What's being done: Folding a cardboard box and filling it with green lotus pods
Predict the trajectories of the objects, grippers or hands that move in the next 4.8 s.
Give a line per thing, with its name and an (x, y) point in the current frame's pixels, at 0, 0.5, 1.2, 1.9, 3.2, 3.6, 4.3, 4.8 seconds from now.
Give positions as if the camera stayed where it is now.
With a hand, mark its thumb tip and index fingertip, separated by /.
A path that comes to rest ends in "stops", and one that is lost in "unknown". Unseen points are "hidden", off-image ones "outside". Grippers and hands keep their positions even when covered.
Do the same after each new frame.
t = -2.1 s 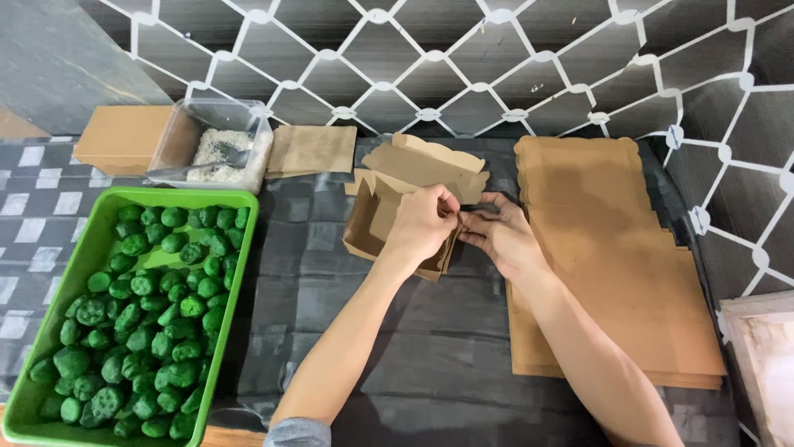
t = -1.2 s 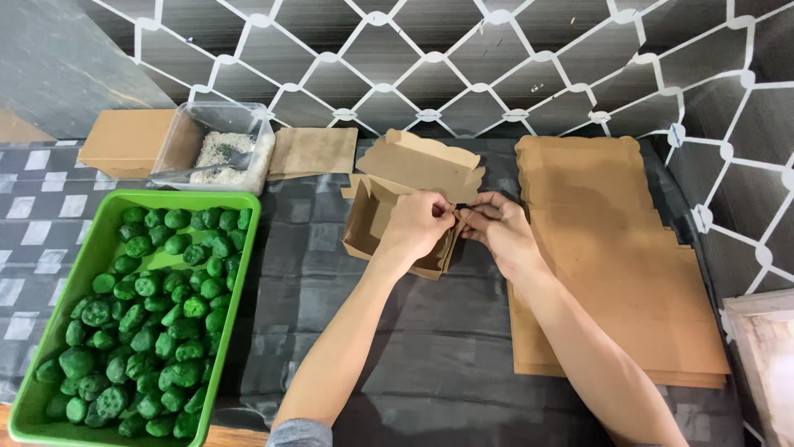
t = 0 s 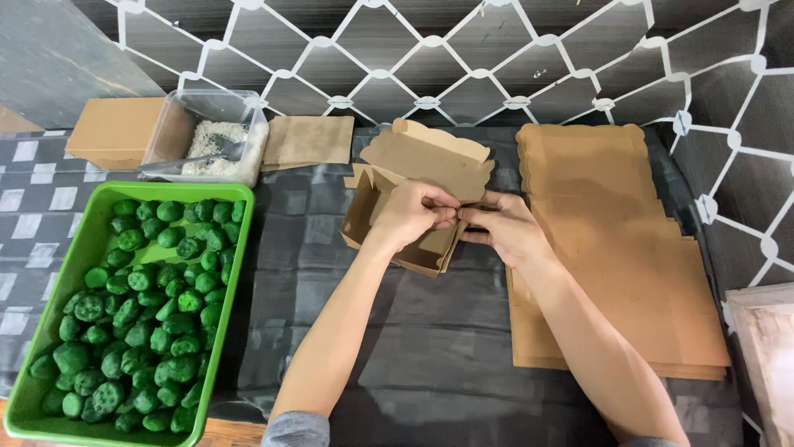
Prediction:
brown cardboard box with scalloped lid: (413, 192) (409, 194) (417, 197) (444, 172) (438, 210) (438, 205) (450, 191) (452, 198)
left hand: (453, 213)/(457, 203) (452, 212)/(454, 202) (454, 222)/(458, 218) (401, 176)/(358, 110) (379, 187)/(401, 193) (377, 177)/(387, 191) (404, 145)/(417, 171) (417, 160)/(417, 160)
right hand: (456, 214)/(458, 207) (471, 215)/(467, 201) (454, 198)/(466, 192) (472, 201)/(490, 179) (426, 150)/(423, 159) (433, 155)/(412, 171) (407, 173)/(400, 156) (417, 167)/(407, 144)

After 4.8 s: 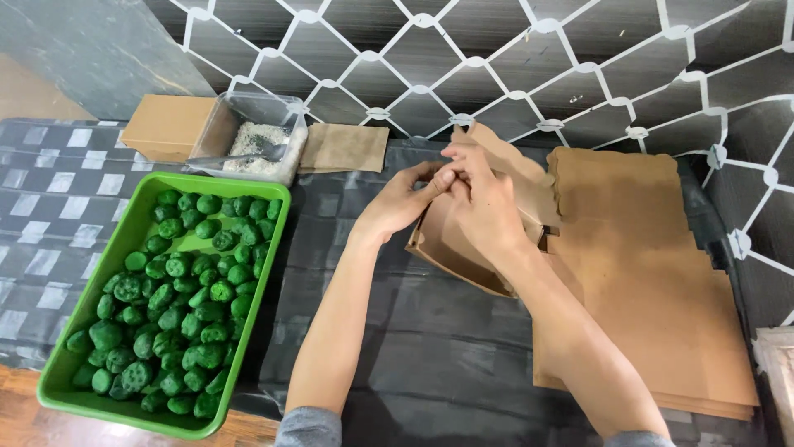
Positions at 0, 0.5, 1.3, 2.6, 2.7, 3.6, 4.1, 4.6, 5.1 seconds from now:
brown cardboard box with scalloped lid: (484, 211) (487, 196) stops
left hand: (452, 171)/(450, 171) (450, 175)/(444, 175) (441, 196)/(442, 179) (434, 194)/(435, 183) stops
right hand: (451, 178)/(444, 155) (459, 174)/(449, 164) (446, 195)/(445, 187) (445, 196)/(451, 184) (446, 196)/(451, 183) (448, 195)/(446, 187) (449, 196)/(445, 193) (444, 199)/(446, 197) (447, 196)/(445, 188)

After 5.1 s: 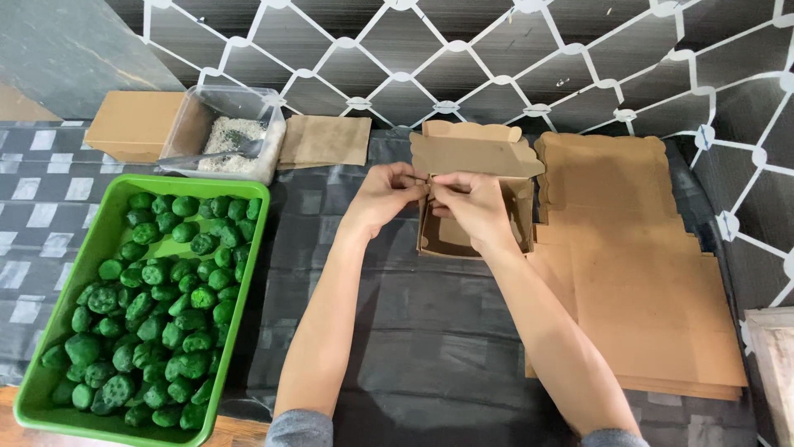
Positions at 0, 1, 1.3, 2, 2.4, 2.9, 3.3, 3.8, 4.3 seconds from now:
left hand: (426, 189)/(424, 181) (428, 188)/(429, 176) (430, 187)/(429, 175) (433, 168)/(431, 185) (429, 169)/(430, 180) (419, 179)/(418, 187) (421, 177)/(416, 186) (414, 188)/(410, 183) (411, 200)/(404, 182)
right hand: (435, 188)/(432, 180) (437, 186)/(436, 178) (440, 186)/(436, 178) (437, 192)/(428, 184) (437, 205)/(422, 203) (544, 180)/(537, 188) (512, 189)/(512, 182) (511, 188)/(498, 184) (511, 200)/(502, 195)

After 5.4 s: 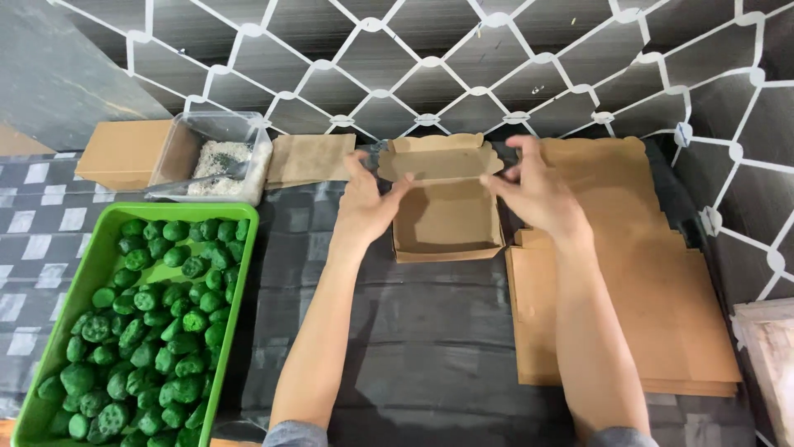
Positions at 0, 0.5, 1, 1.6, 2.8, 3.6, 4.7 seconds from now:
brown cardboard box with scalloped lid: (444, 199) (437, 193) (461, 218) (467, 214) (457, 214) (461, 213) (451, 221)
left hand: (405, 171)/(365, 158) (380, 149)/(383, 149) (441, 165)/(447, 159) (452, 171)/(456, 164) (443, 171)/(445, 156) (441, 174)/(452, 170) (450, 179)/(449, 146)
right hand: (488, 179)/(513, 145) (492, 156)/(499, 150) (474, 159)/(488, 152) (485, 157)/(477, 165) (465, 166)/(459, 161) (459, 172)/(463, 175) (467, 164)/(465, 171)

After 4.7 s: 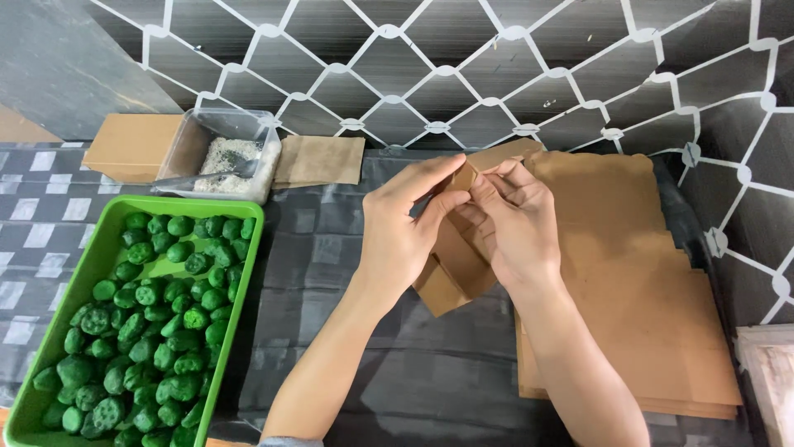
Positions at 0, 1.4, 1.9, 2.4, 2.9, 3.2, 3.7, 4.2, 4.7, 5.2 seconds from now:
brown cardboard box with scalloped lid: (464, 230) (456, 216) (465, 235) (468, 239) (458, 226) (448, 224) (442, 222) (447, 227) (449, 225) (426, 199)
left hand: (466, 188)/(466, 155) (379, 164)/(382, 119) (466, 178)/(472, 165) (458, 176)/(458, 166) (473, 193)/(472, 182) (470, 189)/(478, 183) (474, 195)/(470, 185) (479, 198)/(478, 188) (477, 198)/(477, 188) (479, 196)/(474, 176)
right hand: (481, 173)/(479, 180) (507, 175)/(545, 210) (487, 187)/(490, 169) (484, 186)/(489, 181) (483, 187)/(495, 183) (486, 185)/(497, 181) (488, 192)/(490, 185) (492, 193)/(500, 194) (489, 196)/(499, 196) (483, 194)/(494, 194)

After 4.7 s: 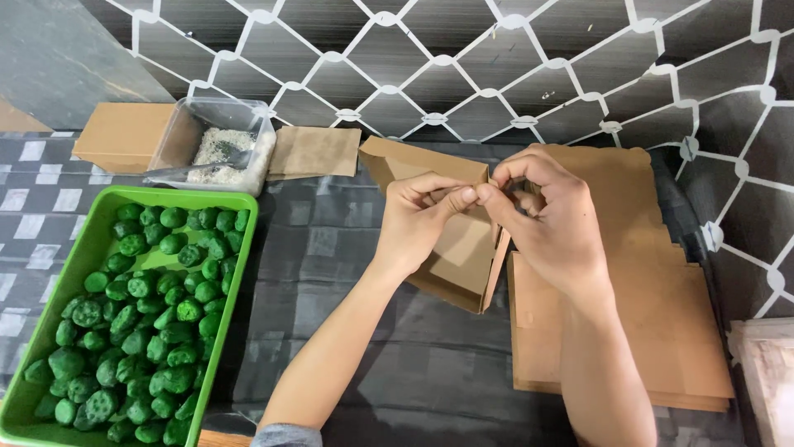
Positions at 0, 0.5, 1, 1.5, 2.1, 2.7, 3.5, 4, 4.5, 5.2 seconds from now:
brown cardboard box with scalloped lid: (444, 220) (416, 194) (427, 194) (437, 196) (455, 211) (460, 215) (473, 197) (461, 218) stops
thin brown paper liner sheet: (316, 150) (316, 150) (316, 150) (316, 150) (316, 150) (316, 150) (316, 150) (316, 150) (318, 153) (458, 180)
left hand: (473, 192)/(473, 182) (475, 191)/(470, 170) (470, 191)/(461, 192) (466, 180)/(476, 185) (403, 178)/(384, 105) (405, 166)/(402, 127) (410, 185)/(388, 152) (356, 181)/(350, 160) (333, 167)/(335, 169) (377, 148)/(374, 118)
right hand: (484, 190)/(495, 190) (479, 188)/(489, 188) (473, 192)/(479, 188) (482, 181)/(475, 149) (537, 176)/(518, 112) (524, 179)/(512, 112) (512, 188)/(527, 128) (483, 200)/(485, 160) (485, 191)/(489, 154) (481, 185)/(475, 158)

